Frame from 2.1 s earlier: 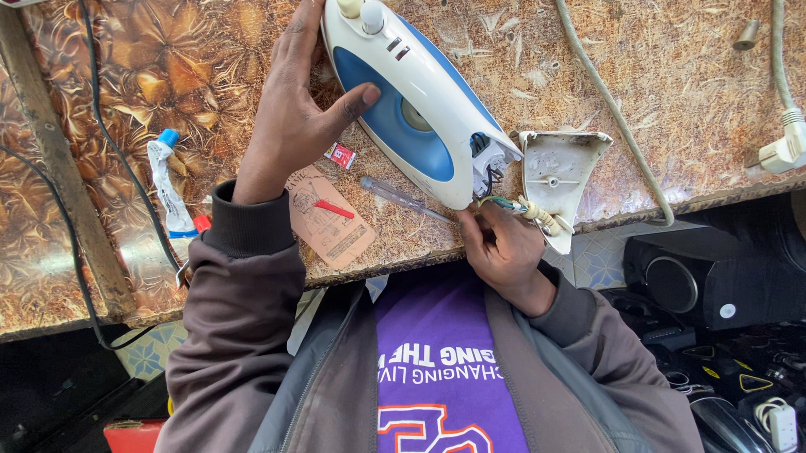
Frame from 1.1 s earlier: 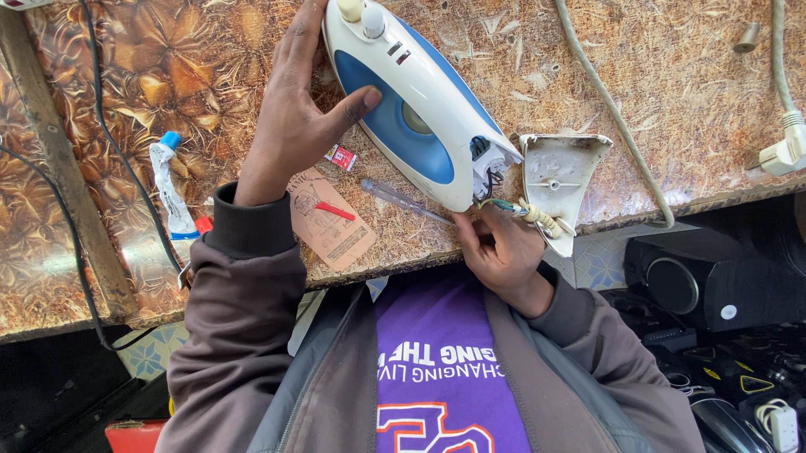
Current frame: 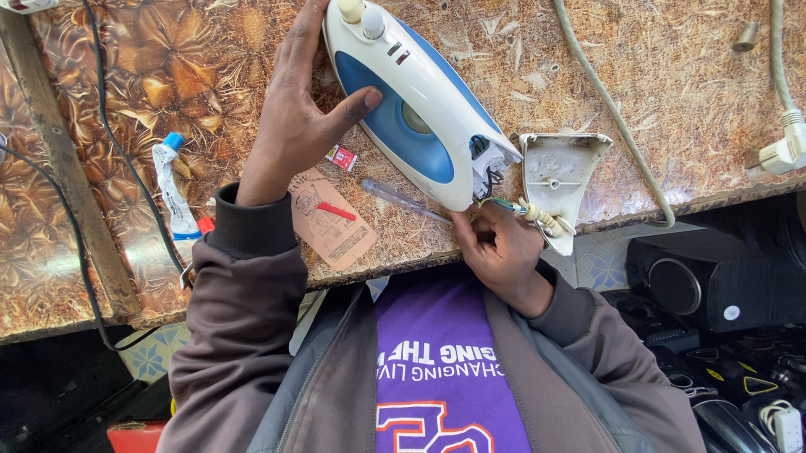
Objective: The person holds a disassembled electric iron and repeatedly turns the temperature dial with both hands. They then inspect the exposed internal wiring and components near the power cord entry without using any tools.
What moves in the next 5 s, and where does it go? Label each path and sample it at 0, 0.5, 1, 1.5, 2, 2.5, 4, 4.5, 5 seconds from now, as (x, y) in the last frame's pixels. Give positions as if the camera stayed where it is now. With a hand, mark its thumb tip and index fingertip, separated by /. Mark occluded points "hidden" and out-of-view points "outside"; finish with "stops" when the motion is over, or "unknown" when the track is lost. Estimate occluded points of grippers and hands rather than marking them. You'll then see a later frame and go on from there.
right hand: (456, 213)/(478, 214) (461, 213)/(475, 210) (458, 214)/(477, 210) (462, 214)/(479, 213) (454, 214)/(481, 214) (448, 242)/(467, 253) (452, 243)/(461, 248) stops

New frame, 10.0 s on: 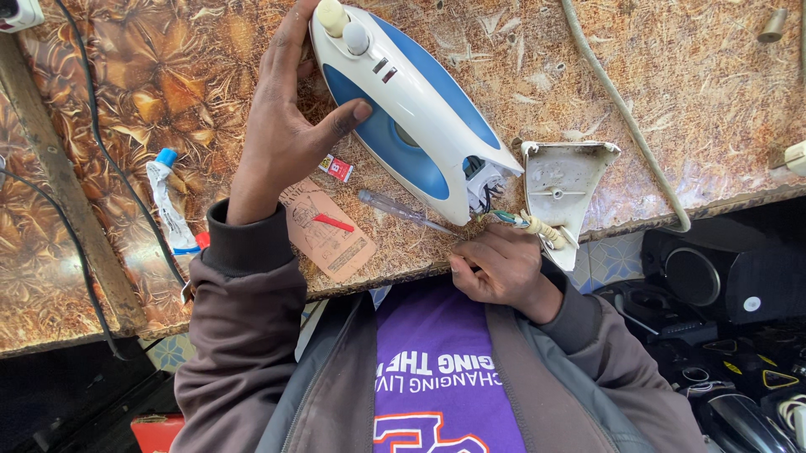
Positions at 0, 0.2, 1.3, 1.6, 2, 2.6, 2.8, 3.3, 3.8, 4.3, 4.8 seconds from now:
right hand: (453, 256)/(461, 257) (453, 256)/(461, 257) (462, 246)/(460, 240) (470, 234)/(471, 227) (464, 231)/(476, 237) (462, 231)/(479, 234) (460, 232)/(478, 236) (457, 228)/(477, 243) (459, 228)/(477, 244) (462, 231)/(473, 231) (462, 232)/(474, 227)

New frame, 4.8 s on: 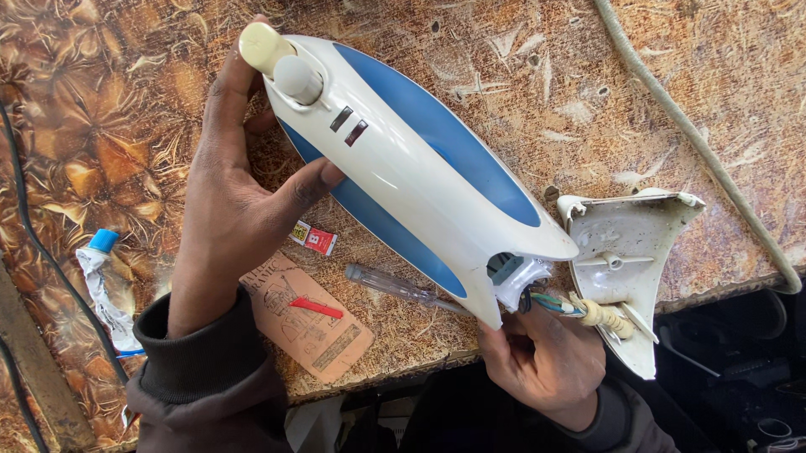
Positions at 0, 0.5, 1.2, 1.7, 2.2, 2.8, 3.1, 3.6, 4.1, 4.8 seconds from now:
right hand: (485, 318)/(500, 308) (482, 317)/(504, 323) (506, 342)/(505, 322) (509, 337)/(513, 313) (491, 328)/(512, 306) (483, 316)/(507, 314) (483, 312)/(500, 287) (483, 307)/(506, 331) (484, 316)/(503, 335) (488, 311)/(508, 334)

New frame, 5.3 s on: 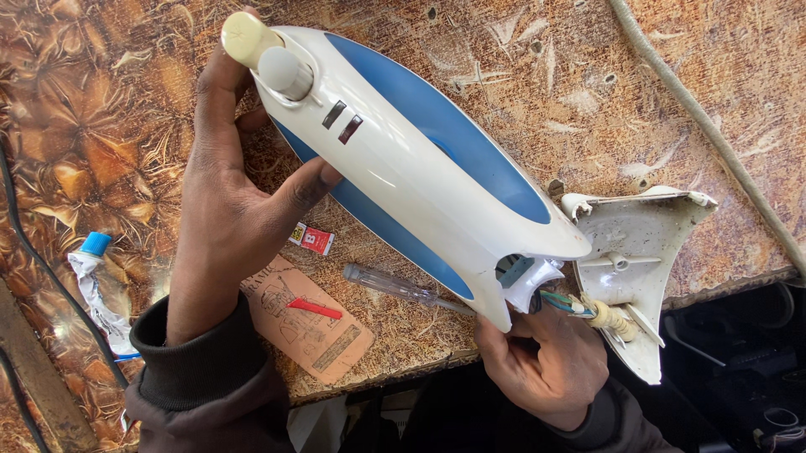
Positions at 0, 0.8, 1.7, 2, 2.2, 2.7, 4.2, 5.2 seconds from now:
white and blue electric iron: (414, 172) (414, 172) (413, 172) (412, 172) (411, 174) (409, 176) (404, 191) (405, 187)
left hand: (339, 161)/(249, 34) (340, 163)/(244, 33) (338, 161)/(246, 33) (336, 162)/(247, 32) (340, 160)/(245, 33) (337, 159)/(250, 19) (328, 182)/(246, 44) (348, 168)/(234, 21)
right hand: (488, 308)/(505, 325) (494, 317)/(511, 328) (488, 308)/(510, 329) (488, 318)/(509, 325) (481, 315)/(510, 328) (482, 316)/(497, 292) (475, 328)/(496, 349) (503, 302)/(519, 291)

